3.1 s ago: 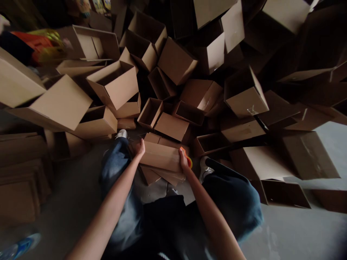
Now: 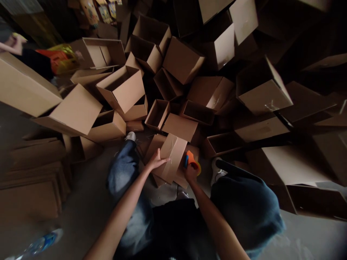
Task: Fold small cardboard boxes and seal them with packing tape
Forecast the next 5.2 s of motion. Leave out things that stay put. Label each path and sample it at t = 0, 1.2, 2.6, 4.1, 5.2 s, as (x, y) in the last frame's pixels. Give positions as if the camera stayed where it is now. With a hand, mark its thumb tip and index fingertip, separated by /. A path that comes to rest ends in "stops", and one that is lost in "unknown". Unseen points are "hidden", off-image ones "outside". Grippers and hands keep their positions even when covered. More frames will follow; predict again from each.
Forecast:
blue and orange tape dispenser: (191, 162) (189, 161) (174, 162) (173, 165) (204, 145)
left hand: (169, 160)/(161, 149) (158, 145)/(161, 155) (154, 147)/(158, 151) unknown
right hand: (185, 168)/(187, 165) (199, 149)/(197, 157) (180, 163)/(183, 166) (174, 173)/(174, 159) (216, 147)/(204, 136)

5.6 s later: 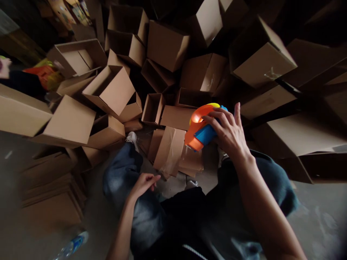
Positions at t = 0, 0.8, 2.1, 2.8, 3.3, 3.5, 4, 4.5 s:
small cardboard box: (170, 151) (170, 151) (170, 151) (168, 160) (168, 162) (168, 161) (166, 161) (165, 160)
blue and orange tape dispenser: (204, 126) (198, 136) (188, 134) (172, 138) stops
left hand: (161, 175)/(156, 187) (167, 181)/(162, 192) (164, 180)/(161, 191) (165, 179)/(164, 192) (165, 179)/(163, 192) (165, 179)/(163, 193) (163, 179)/(161, 193) (161, 177)/(159, 194)
right hand: (213, 127)/(199, 116) (203, 131)/(190, 124) (197, 131)/(194, 117) (174, 129)/(176, 118) (172, 131)/(175, 121) (172, 131)/(175, 121) (171, 131)/(173, 120) (175, 129)/(177, 118)

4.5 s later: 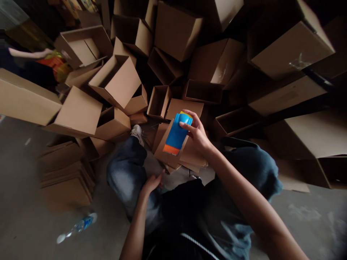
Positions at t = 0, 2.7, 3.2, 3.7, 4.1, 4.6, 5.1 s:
right hand: (180, 122)/(183, 112) (175, 125)/(179, 115) (174, 126)/(178, 116) (174, 126)/(178, 117) (174, 126)/(178, 116) (174, 125)/(178, 115) (175, 123)/(180, 114)

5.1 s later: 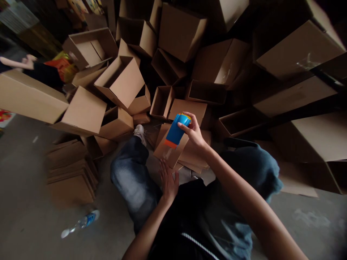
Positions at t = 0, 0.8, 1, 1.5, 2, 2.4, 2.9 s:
left hand: (175, 170)/(164, 161) (177, 170)/(164, 160) (176, 170)/(165, 160) (176, 168)/(165, 159) (180, 168)/(166, 157) (182, 163)/(167, 153) (182, 162)/(168, 153)

